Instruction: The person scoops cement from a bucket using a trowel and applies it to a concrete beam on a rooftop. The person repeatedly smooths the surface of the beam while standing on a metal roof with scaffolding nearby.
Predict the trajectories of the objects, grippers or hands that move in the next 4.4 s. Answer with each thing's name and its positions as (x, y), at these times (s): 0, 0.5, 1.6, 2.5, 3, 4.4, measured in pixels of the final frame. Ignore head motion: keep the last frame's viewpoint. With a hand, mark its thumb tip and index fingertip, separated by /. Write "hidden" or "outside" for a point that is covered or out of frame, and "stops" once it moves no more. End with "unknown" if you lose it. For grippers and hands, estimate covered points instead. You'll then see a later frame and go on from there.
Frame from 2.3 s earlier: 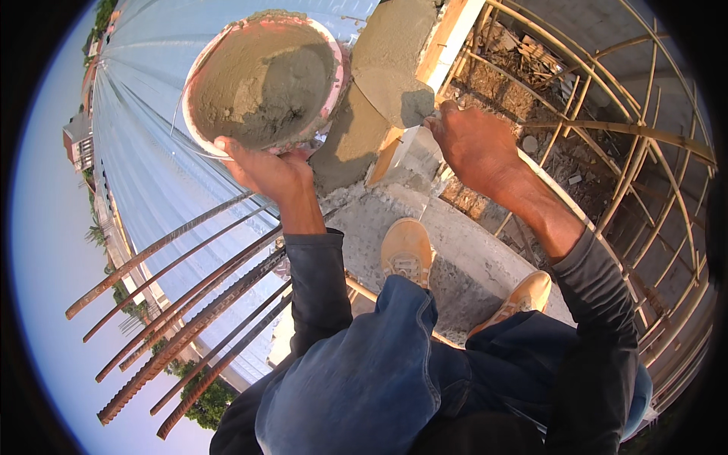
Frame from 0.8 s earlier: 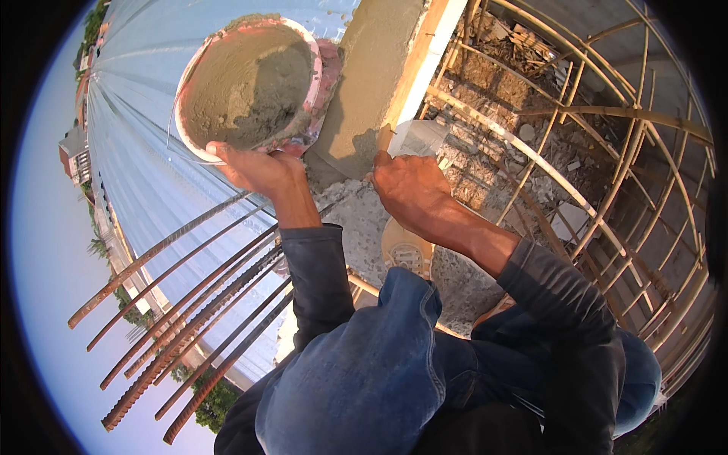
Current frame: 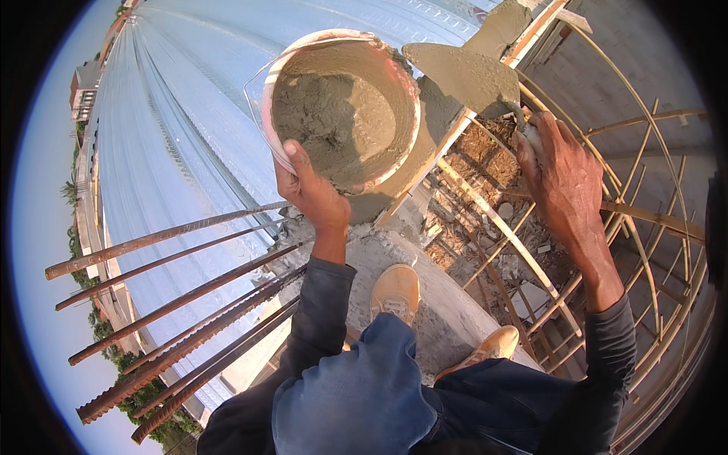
pink cement bucket: (340, 111) (316, 111) (341, 103) (341, 107) (322, 108) (332, 108)
pointed metal trowel: (483, 89) (428, 207) (373, 100) (366, 152) (480, 88) (516, 53)
left hand: (287, 143)/(283, 115) (269, 152)/(266, 137) (304, 142)/(314, 129) (291, 149)/(293, 126) (272, 159)/(281, 141) (280, 156)/(281, 139)
right hand: (526, 143)/(541, 128) (451, 247)/(463, 239) (407, 109)/(415, 99) (402, 168)/(426, 174) (503, 110)/(502, 140) (525, 60)/(531, 83)

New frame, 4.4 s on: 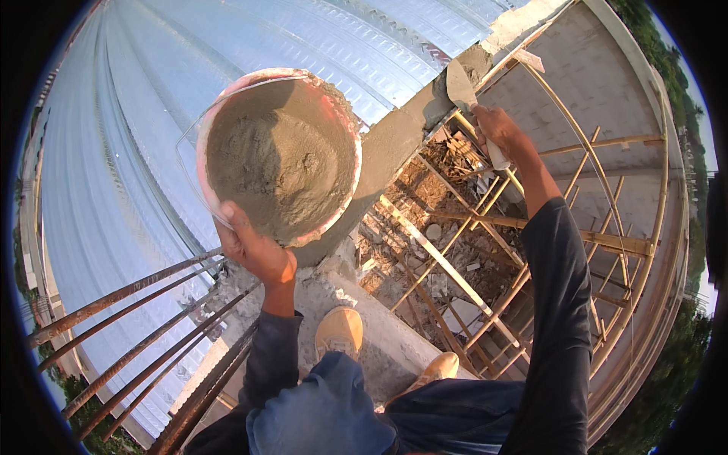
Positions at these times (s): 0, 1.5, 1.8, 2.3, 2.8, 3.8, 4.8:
pink cement bucket: (279, 157) (280, 163) (280, 160) (276, 163) (280, 161) (256, 152) (238, 156)
pointed metal trowel: (466, 100) (454, 120) (499, 92) (480, 68) (466, 88) (414, 151) (384, 195)
left hand: (224, 209)/(224, 187) (228, 217)/(232, 197) (227, 215)/(225, 194) (221, 220)/(224, 198) (227, 214)/(228, 191) (204, 210)/(199, 183) (193, 203)/(188, 180)
right hand: (474, 108)/(476, 130) (491, 127)/(499, 114) (519, 120)/(529, 115) (495, 81)/(499, 88) (478, 103)/(488, 114) (427, 170)/(435, 174) (401, 226)/(404, 226)

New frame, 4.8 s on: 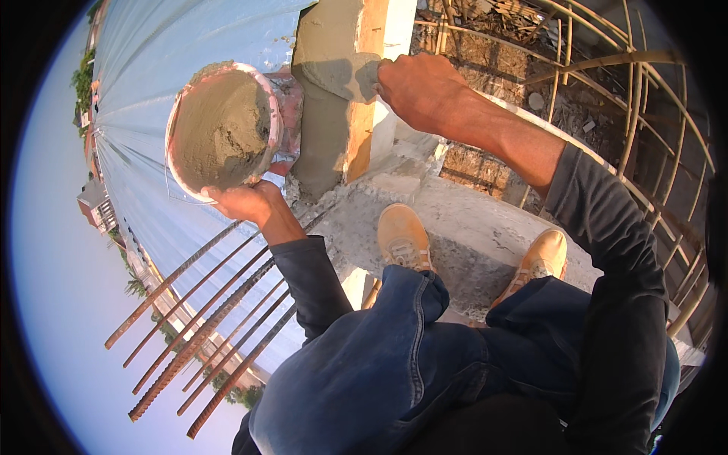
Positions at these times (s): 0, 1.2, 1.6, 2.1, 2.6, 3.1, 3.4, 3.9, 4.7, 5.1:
pink cement bucket: (230, 133) (252, 107) (245, 108) (229, 123) (231, 118) (224, 118) stops
pointed metal trowel: (353, 75) (291, 100) (281, 129) (297, 85) (330, 61) (365, 125) (360, 124) (353, 157) (350, 113) (306, 75)
left hand: (205, 188)/(205, 175) (223, 167)/(225, 143) (206, 171)/(203, 146) (205, 179)/(211, 167) (202, 172)/(209, 159) (287, 177)/(299, 171) (281, 174)/(300, 173) (276, 181)/(296, 184) (300, 171)/(309, 163) (306, 160)/(306, 155)
right hand: (393, 92)/(403, 91) (331, 97)/(334, 93) (315, 124)/(333, 110) (337, 73)/(361, 36) (381, 76)/(394, 57) (400, 140)/(424, 129) (400, 139)/(426, 130) (398, 168)/(403, 158) (394, 119)/(401, 105) (371, 118)/(361, 91)

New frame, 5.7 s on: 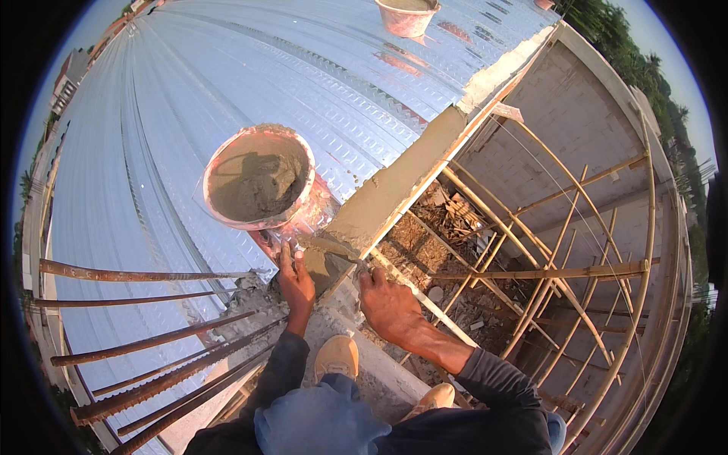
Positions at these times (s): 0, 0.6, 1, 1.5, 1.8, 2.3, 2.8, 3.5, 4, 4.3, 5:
pointed metal trowel: (341, 264) (347, 276) (335, 290) (347, 274) (331, 292) (349, 255) (337, 289) (387, 232) (359, 259) (373, 247) (389, 213)
left hand: (300, 252)/(287, 243) (310, 265)/(304, 249) (301, 274)/(286, 255) (329, 323)/(327, 310) (305, 359)/(304, 353) (265, 391)/(258, 383) (238, 392)/(210, 380) (223, 378)/(226, 360) (227, 373)/(235, 361) stops
right hand: (374, 298)/(375, 281) (363, 306)/(367, 311) (350, 322)/(362, 321) (365, 308)/(375, 310) (349, 322)/(361, 317) (372, 284)/(383, 274) (359, 309)/(368, 297) (410, 259)/(419, 251) (383, 284)/(391, 277) (396, 270)/(407, 264) (405, 228)/(418, 232)

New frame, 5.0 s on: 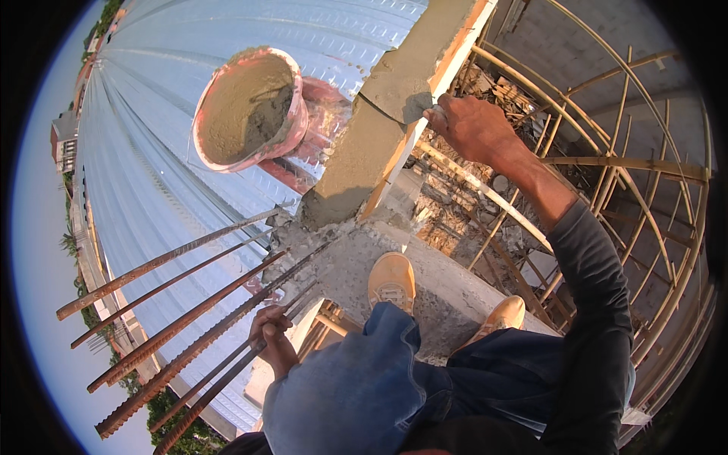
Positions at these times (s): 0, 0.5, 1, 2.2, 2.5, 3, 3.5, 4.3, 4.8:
pink cement bucket: (256, 113) (256, 113) (256, 113) (298, 105) (290, 114) (303, 111) stops
pointed metal trowel: (406, 99) (446, 75) (401, 73) (325, 106) (319, 117) (319, 111) (326, 109) (342, 111) (345, 113)
left hand: (266, 329)/(276, 312) (354, 320)/(356, 327) (292, 182)/(293, 171) (313, 162)/(293, 148) (304, 169)/(286, 157) (312, 165)/(293, 156) (311, 163)/(288, 156) stops
right hand: (430, 112)/(450, 115) (470, 86)/(487, 91) (438, 92)/(461, 93) (365, 125)/(351, 97) (361, 137)/(344, 111) (352, 132)/(334, 97) (393, 147)/(372, 115) (390, 151)/(385, 122) (389, 151)/(389, 133)

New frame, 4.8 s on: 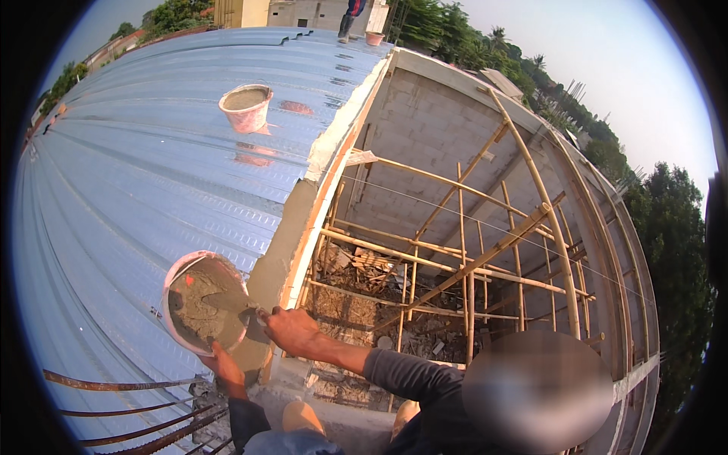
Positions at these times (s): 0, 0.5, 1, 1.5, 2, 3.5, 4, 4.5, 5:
pink cement bucket: (207, 304) (208, 300) (209, 302) (193, 300) (179, 307) (182, 308) (182, 310) (197, 298) (210, 303)
pointed metal trowel: (239, 304) (235, 275) (230, 327) (217, 308) (298, 255) (309, 201) (302, 212) (310, 255) (232, 296)
left hand: (215, 342)/(196, 336) (221, 340)/(201, 334) (222, 343)/(203, 336) (192, 334)/(190, 328) (189, 337)/(184, 335) (197, 338)/(193, 334) (197, 343)/(192, 341) (212, 336)/(196, 331) (223, 343)/(202, 333)
right hand: (271, 327)/(269, 315) (266, 303)/(271, 295) (248, 344)/(248, 334) (240, 323)/(245, 315) (313, 273)/(318, 269) (319, 210)/(327, 215) (313, 222)/(320, 229) (332, 274)/(341, 266) (255, 296)/(257, 288)

